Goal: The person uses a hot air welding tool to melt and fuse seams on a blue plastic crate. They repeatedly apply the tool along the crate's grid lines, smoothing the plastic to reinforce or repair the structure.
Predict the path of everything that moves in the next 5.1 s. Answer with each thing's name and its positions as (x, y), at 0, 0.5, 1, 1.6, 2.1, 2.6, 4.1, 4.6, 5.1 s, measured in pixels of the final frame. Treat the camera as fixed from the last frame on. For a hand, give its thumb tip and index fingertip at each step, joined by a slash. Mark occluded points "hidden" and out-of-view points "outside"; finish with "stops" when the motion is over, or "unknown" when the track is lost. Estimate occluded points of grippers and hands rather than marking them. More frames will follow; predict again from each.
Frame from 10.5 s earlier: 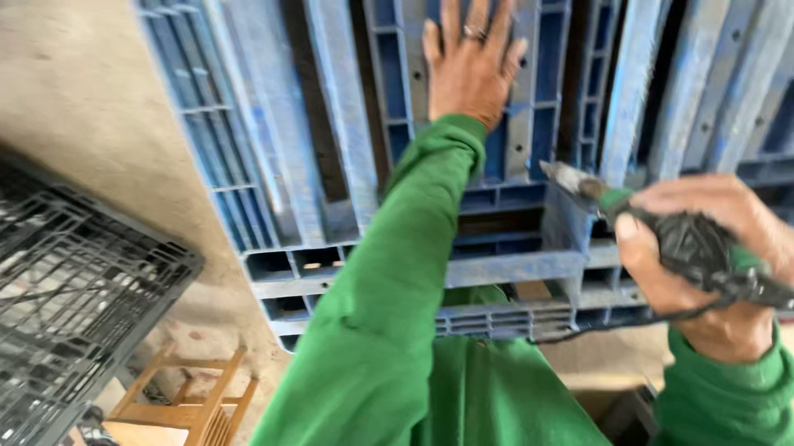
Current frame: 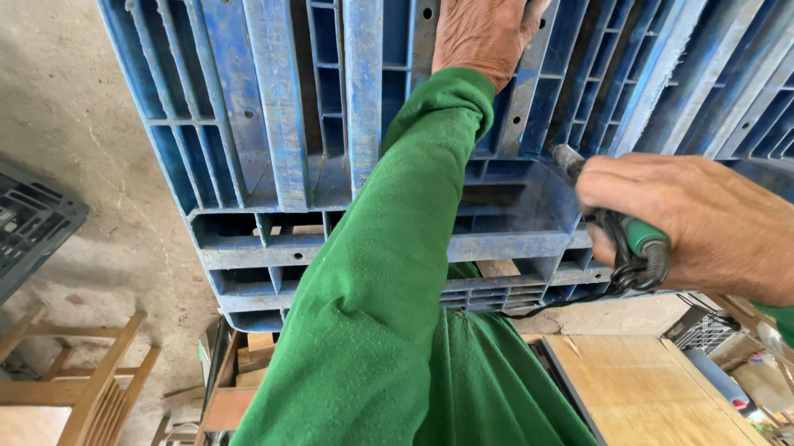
green-handled plastic welding tool: (610, 211) (651, 219) (569, 231) (599, 267) (541, 445) outside (343, 353) (254, 347) (215, 329)
right hand: (588, 245)/(600, 213) (632, 239)/(639, 225) (573, 280)/(563, 242) (599, 315)/(630, 306) outside outside (282, 375)/(301, 351) (207, 386)/(233, 358) (179, 368)/(222, 342)

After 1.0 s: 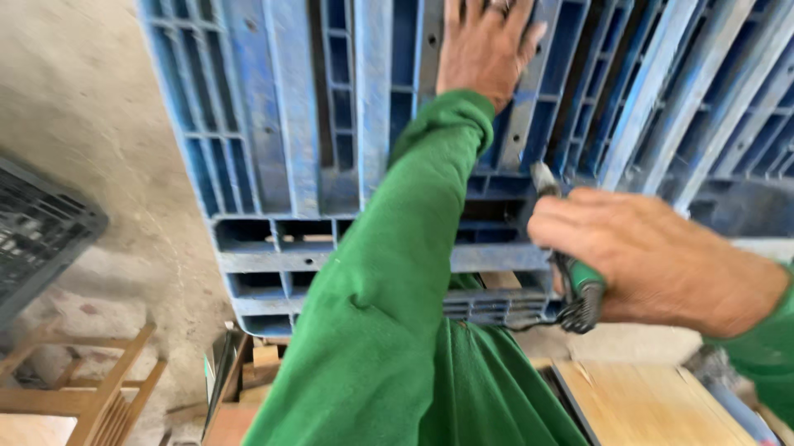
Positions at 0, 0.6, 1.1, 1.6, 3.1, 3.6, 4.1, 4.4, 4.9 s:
green-handled plastic welding tool: (564, 242) (594, 277) outside outside (349, 357) (263, 350) (229, 329) (221, 321) (227, 317)
right hand: (569, 288)/(558, 251) (596, 324)/(625, 314) outside outside (290, 376)/(308, 354) (218, 385)/(244, 360) (194, 364)/(234, 342) (194, 357)/(229, 335) (199, 353)/(230, 329)

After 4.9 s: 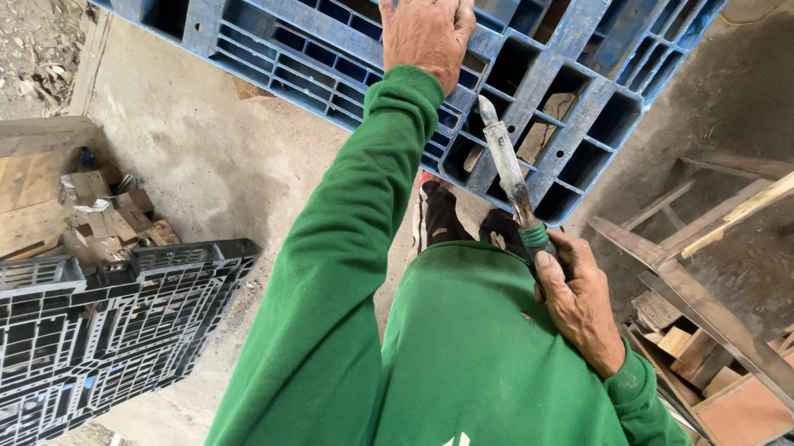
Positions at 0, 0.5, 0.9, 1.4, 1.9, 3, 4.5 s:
green-handled plastic welding tool: (528, 223) (531, 219) (523, 223) (507, 227) (523, 221) (514, 226) (544, 212)
right hand: (541, 257)/(544, 232) (545, 253)/(548, 231) (532, 255)/(533, 234) (506, 261)/(517, 232) (527, 256)/(533, 227) (532, 253)/(512, 242) (567, 238)/(555, 251)

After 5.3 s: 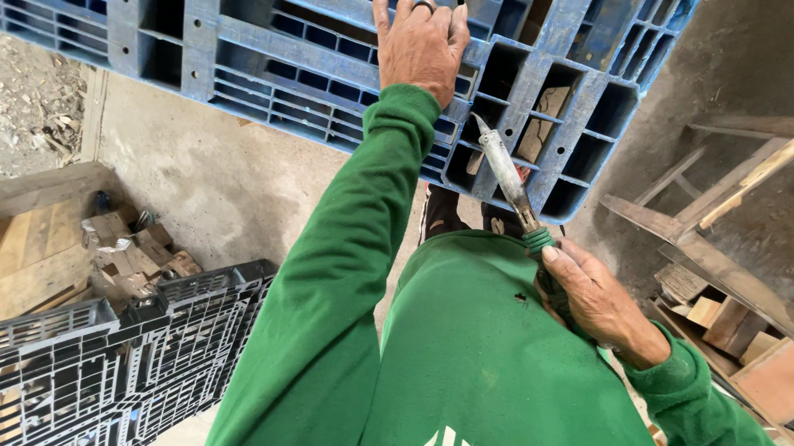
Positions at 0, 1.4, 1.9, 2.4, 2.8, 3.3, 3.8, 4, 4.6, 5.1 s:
green-handled plastic welding tool: (532, 230) (553, 223) (557, 224) (553, 225) (551, 227) (546, 225) stops
left hand: (464, 10)/(447, 28) (463, 11)/(442, 44) (462, 8)/(443, 36) (462, 11)/(444, 38) (463, 9)/(445, 35) (464, 11)/(446, 35) (465, 13)/(447, 36) (464, 13)/(447, 35) (465, 13)/(447, 36) (464, 8)/(447, 29)
right hand: (549, 252)/(532, 260) (577, 238)/(563, 242) (577, 239)/(565, 265) (570, 234)/(552, 262) (566, 229)/(544, 267) (566, 221)/(542, 264) (568, 220)/(541, 264) (567, 222)/(540, 265) (566, 218)/(538, 265) (568, 231)/(539, 262)

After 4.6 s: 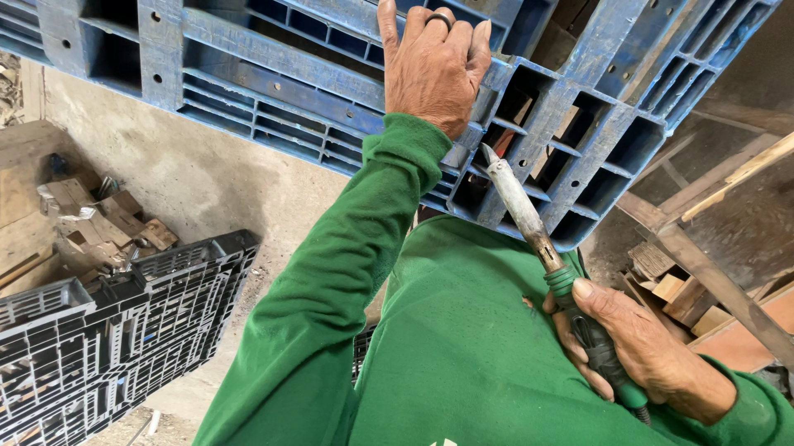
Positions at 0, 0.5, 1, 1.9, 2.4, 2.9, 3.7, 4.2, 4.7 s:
green-handled plastic welding tool: (557, 273) (554, 272) (556, 280) (552, 279) (554, 277) (556, 276) (555, 274) (584, 271) (626, 224)
left hand: (488, 28)/(464, 49) (488, 24)/(464, 41) (484, 30)/(471, 27) (486, 28)/(468, 37) (488, 25)/(467, 42) (488, 25)/(466, 42) (488, 23)/(467, 39) (471, 68)/(438, 21) (428, 103)/(411, 80)
right hand: (580, 273)/(544, 310) (579, 285)/(544, 305) (580, 295)/(544, 311) (574, 288)/(539, 322) (573, 284)/(541, 323) (577, 282)/(544, 322) (577, 277)/(544, 319) (602, 307)/(583, 285) (647, 254)/(656, 217)

